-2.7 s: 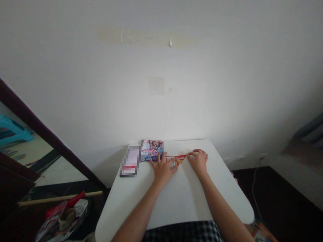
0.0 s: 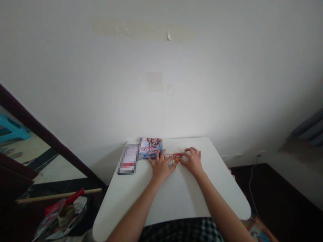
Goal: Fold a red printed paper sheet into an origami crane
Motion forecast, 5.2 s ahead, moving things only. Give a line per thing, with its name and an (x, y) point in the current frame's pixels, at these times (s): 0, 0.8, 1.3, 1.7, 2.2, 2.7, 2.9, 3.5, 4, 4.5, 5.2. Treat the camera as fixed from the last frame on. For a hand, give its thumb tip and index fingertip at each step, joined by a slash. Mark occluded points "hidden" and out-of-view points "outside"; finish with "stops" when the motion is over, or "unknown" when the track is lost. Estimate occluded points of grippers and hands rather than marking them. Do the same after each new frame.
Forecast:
right hand: (181, 159)/(180, 155) (180, 160)/(181, 154) (178, 162)/(181, 154) (178, 162)/(181, 153) (181, 157)/(183, 155) (180, 162)/(183, 154) (178, 163)/(183, 154) (182, 159)/(181, 159) (181, 157)/(181, 158) (183, 151)/(183, 152) (183, 150)/(183, 150)

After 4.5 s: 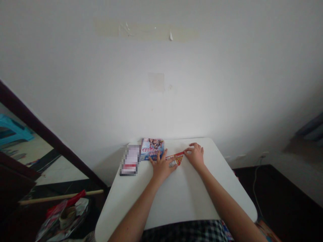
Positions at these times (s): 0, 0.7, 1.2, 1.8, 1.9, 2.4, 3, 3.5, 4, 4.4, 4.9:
right hand: (185, 151)/(185, 153) (185, 151)/(185, 151) (184, 155)/(184, 150) (181, 163)/(182, 153) (181, 163)/(182, 153) (182, 162)/(181, 158) (184, 157)/(184, 156) (186, 153)/(184, 152) (186, 154)/(185, 150) (184, 158)/(180, 154) (183, 159)/(180, 155)

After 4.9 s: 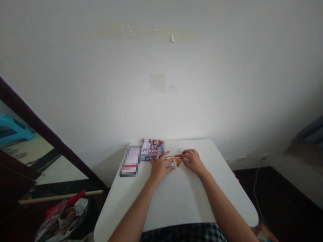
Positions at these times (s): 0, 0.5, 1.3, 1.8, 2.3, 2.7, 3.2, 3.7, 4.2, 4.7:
left hand: (174, 168)/(174, 162) (173, 168)/(174, 162) (174, 168)/(175, 162) (175, 171)/(175, 160) (176, 167)/(175, 160) (172, 161)/(171, 153) (170, 163)/(171, 155) (173, 165)/(173, 161) (176, 169)/(178, 165) (177, 170)/(179, 162)

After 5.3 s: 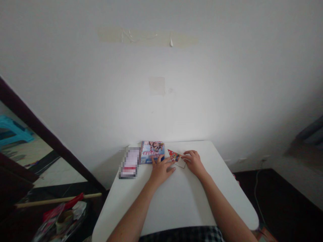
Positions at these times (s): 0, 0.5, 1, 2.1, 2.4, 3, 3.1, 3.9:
right hand: (185, 160)/(181, 158) (181, 169)/(178, 160) (182, 161)/(182, 158) (182, 159)/(182, 159) stops

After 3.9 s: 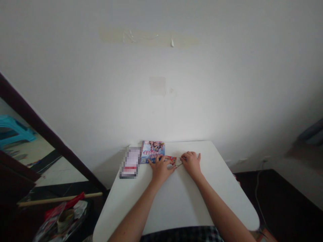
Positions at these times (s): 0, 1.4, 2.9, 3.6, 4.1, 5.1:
right hand: (182, 158)/(182, 159) (183, 158)/(182, 159) (177, 166)/(174, 157) (182, 167)/(180, 156) (186, 168)/(182, 163) (185, 161)/(183, 162)

